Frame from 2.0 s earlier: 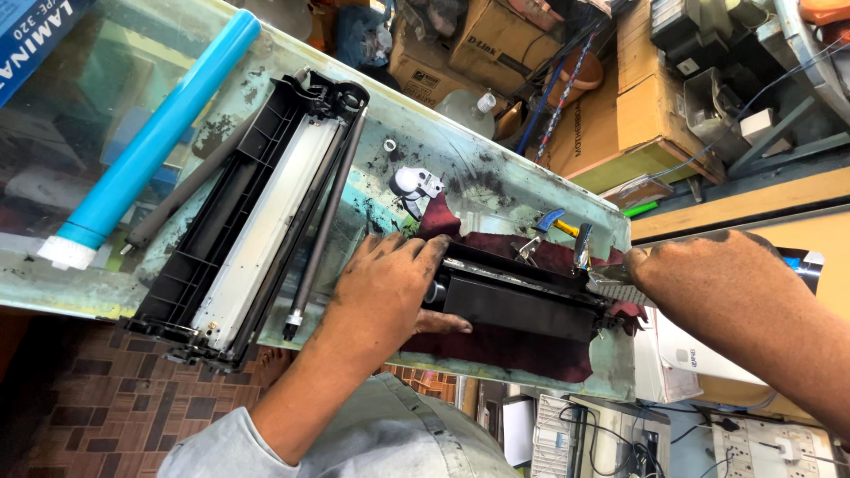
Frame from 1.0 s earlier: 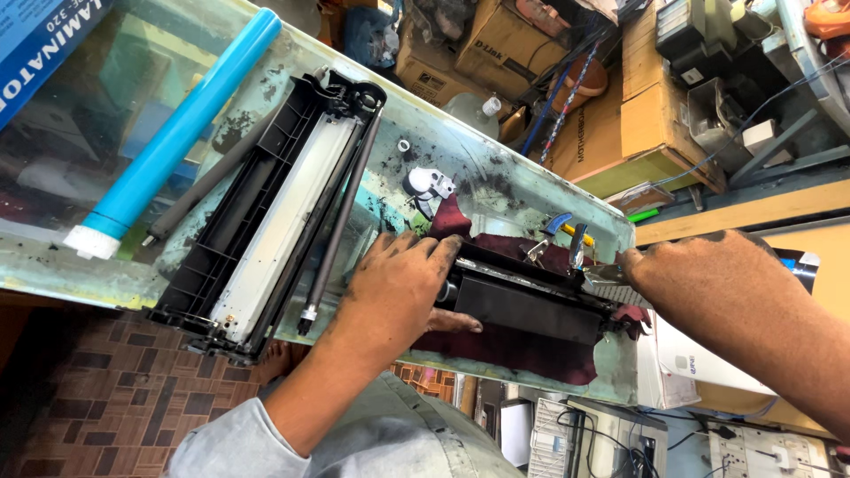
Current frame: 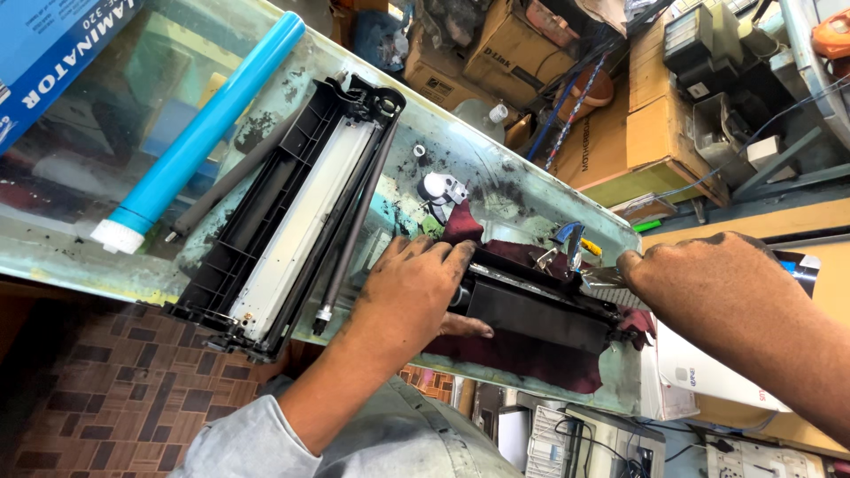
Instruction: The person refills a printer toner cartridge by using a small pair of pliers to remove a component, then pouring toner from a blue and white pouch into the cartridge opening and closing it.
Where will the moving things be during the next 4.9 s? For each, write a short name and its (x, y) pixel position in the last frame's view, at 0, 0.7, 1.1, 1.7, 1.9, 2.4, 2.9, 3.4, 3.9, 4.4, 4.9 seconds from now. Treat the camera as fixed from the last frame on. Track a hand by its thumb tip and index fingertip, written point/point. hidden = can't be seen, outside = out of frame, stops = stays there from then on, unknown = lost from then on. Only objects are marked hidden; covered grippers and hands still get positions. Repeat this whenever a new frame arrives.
blue and white toner pouch: (602, 279) (590, 278) (584, 275) (576, 273) (572, 272) (565, 269) (557, 267) (547, 267) (538, 264) (530, 260) (520, 258)
black toner cartridge hopper: (535, 307) (533, 308) (531, 309) (529, 309) (528, 310) (525, 309) (525, 308) (520, 310) stops
right hand: (668, 282)/(655, 273) (658, 285)/(651, 275) (647, 281)/(641, 269) (641, 284)/(636, 269) (637, 282)/(633, 269) (626, 289)/(626, 271) (618, 282)/(621, 270) (604, 282)/(599, 255) (599, 288)/(596, 258) (593, 284)/(591, 256) (585, 274)/(584, 252)

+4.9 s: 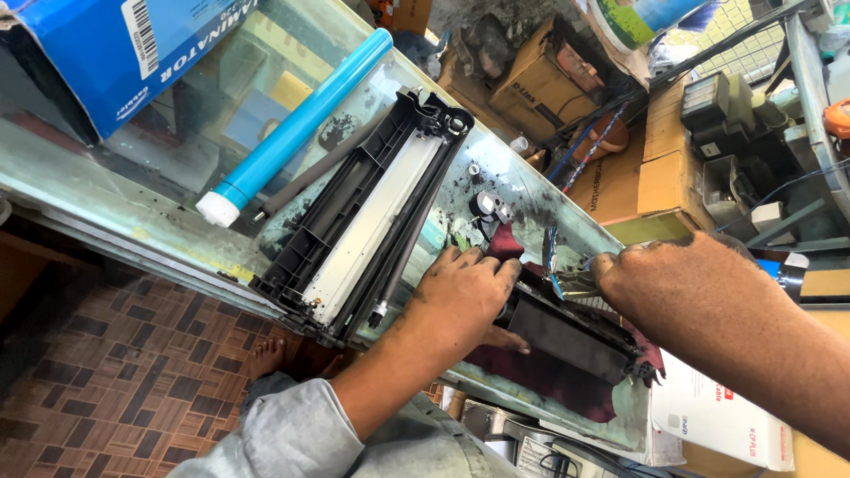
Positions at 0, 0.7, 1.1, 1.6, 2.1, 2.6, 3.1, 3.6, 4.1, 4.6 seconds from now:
blue and white toner pouch: (575, 281) (568, 276) (564, 273) (562, 272) (563, 273) (574, 277) (581, 282) (586, 285) (593, 288) (601, 292)
right hand: (639, 303)/(639, 283) (632, 296)/(627, 273) (625, 290)/(619, 268) (622, 286)/(617, 265) (631, 292)/(625, 269) (634, 290)/(630, 272) (644, 318)/(644, 290) (646, 313)/(650, 294) (650, 314)/(645, 285) (660, 308)/(650, 285)

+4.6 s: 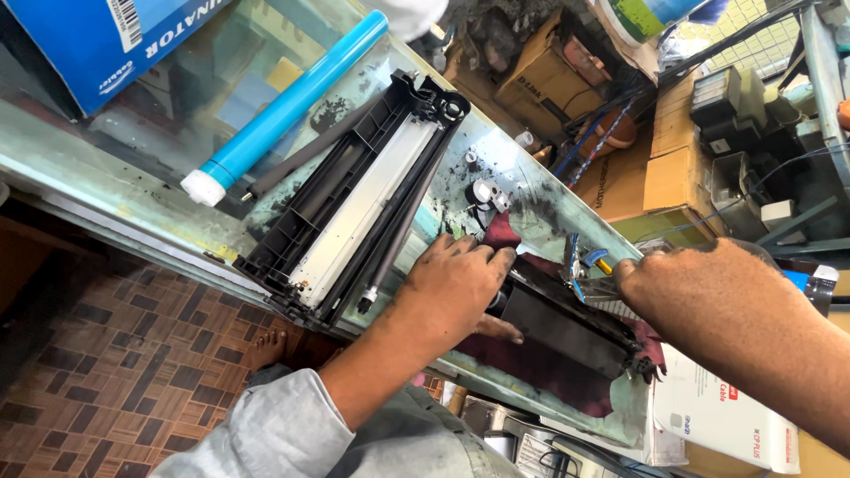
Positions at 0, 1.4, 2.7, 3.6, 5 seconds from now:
blue and white toner pouch: (598, 288) (690, 327) (605, 173) (543, 170) (488, 175)
black toner cartridge hopper: (558, 323) (572, 320) (566, 347) (565, 354) (560, 347)
left hand: (516, 346)/(498, 259) (516, 339)/(507, 242) (490, 354)/(498, 268) (486, 356)/(496, 272) (484, 355)/(489, 270)
right hand: (658, 304)/(648, 281) (715, 330)/(709, 304) (622, 158)/(587, 139) (559, 162)/(531, 126) (525, 167)/(502, 142)

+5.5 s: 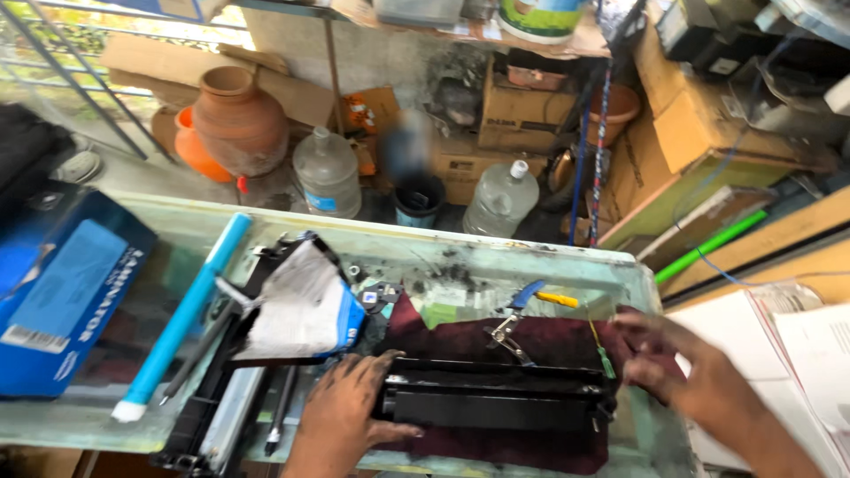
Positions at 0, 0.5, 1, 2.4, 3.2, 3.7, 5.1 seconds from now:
right hand: (620, 368)/(616, 318) (576, 437)/(599, 363) (580, 432)/(583, 346) (588, 417)/(578, 341) (591, 413)/(589, 329) (591, 417)/(596, 339) (590, 410)/(589, 341)

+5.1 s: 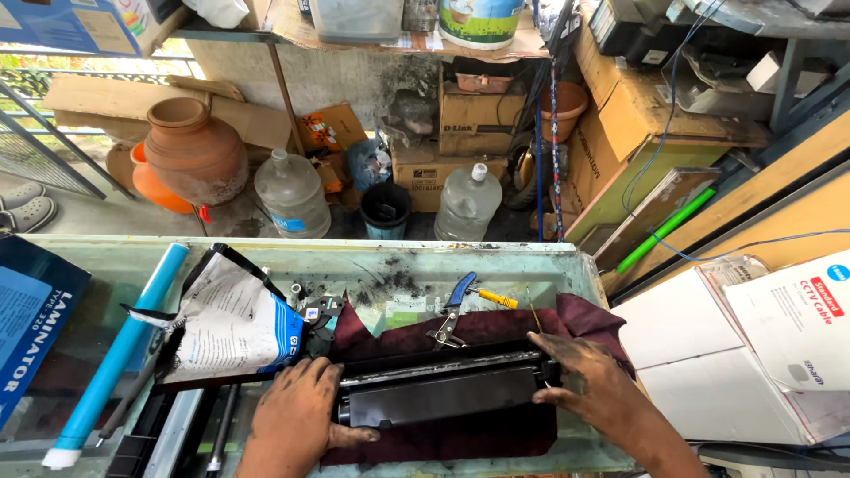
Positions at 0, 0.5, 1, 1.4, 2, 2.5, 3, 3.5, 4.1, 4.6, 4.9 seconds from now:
right hand: (535, 401)/(533, 333) (535, 403)/(533, 332) (540, 412)/(546, 340) (544, 413)/(552, 343) (540, 414)/(546, 342) (541, 413)/(546, 343) (540, 413)/(546, 343) (540, 408)/(545, 336) (538, 412)/(548, 335) (535, 413)/(544, 338) (538, 414)/(548, 343)

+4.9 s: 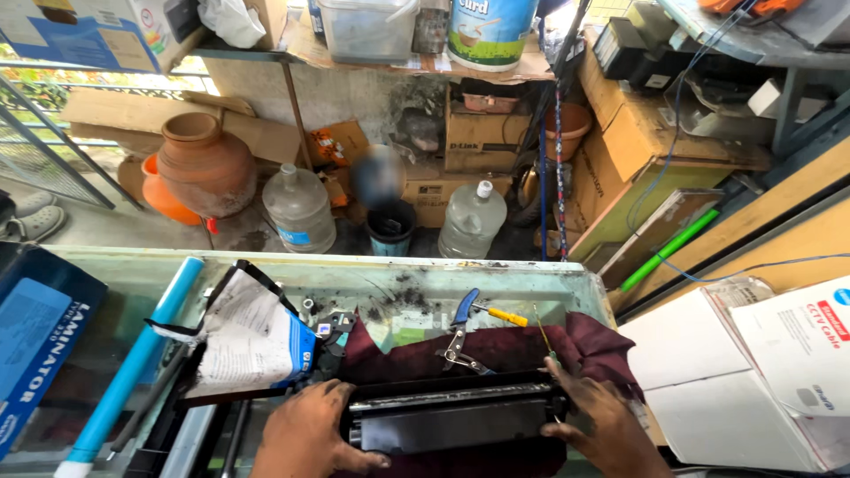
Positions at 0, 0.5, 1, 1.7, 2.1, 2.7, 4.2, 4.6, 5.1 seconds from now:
blue and white toner pouch: (247, 336) (247, 336) (247, 336) (247, 336) (247, 336) (247, 336) (260, 334) (302, 308) (583, 336)
black toner cartridge hopper: (452, 416) (454, 420) (452, 423) (452, 416) (452, 418) (457, 423) (427, 411) (430, 420) (442, 417)
left hand: (379, 470)/(351, 381) (380, 474)/(350, 384) (378, 476)/(350, 385) (380, 474)/(354, 385) (379, 474)/(351, 384) (382, 473)/(352, 385) (367, 428)/(355, 390) (387, 470)/(353, 388) (379, 469)/(345, 385)
right hand: (547, 439)/(557, 366) (547, 439)/(553, 371) (549, 439)/(554, 373) (549, 440)/(555, 373) (547, 438)/(553, 372) (550, 440)/(559, 374) (295, 300)/(288, 293) (346, 273)/(343, 269) (636, 298)/(629, 290)

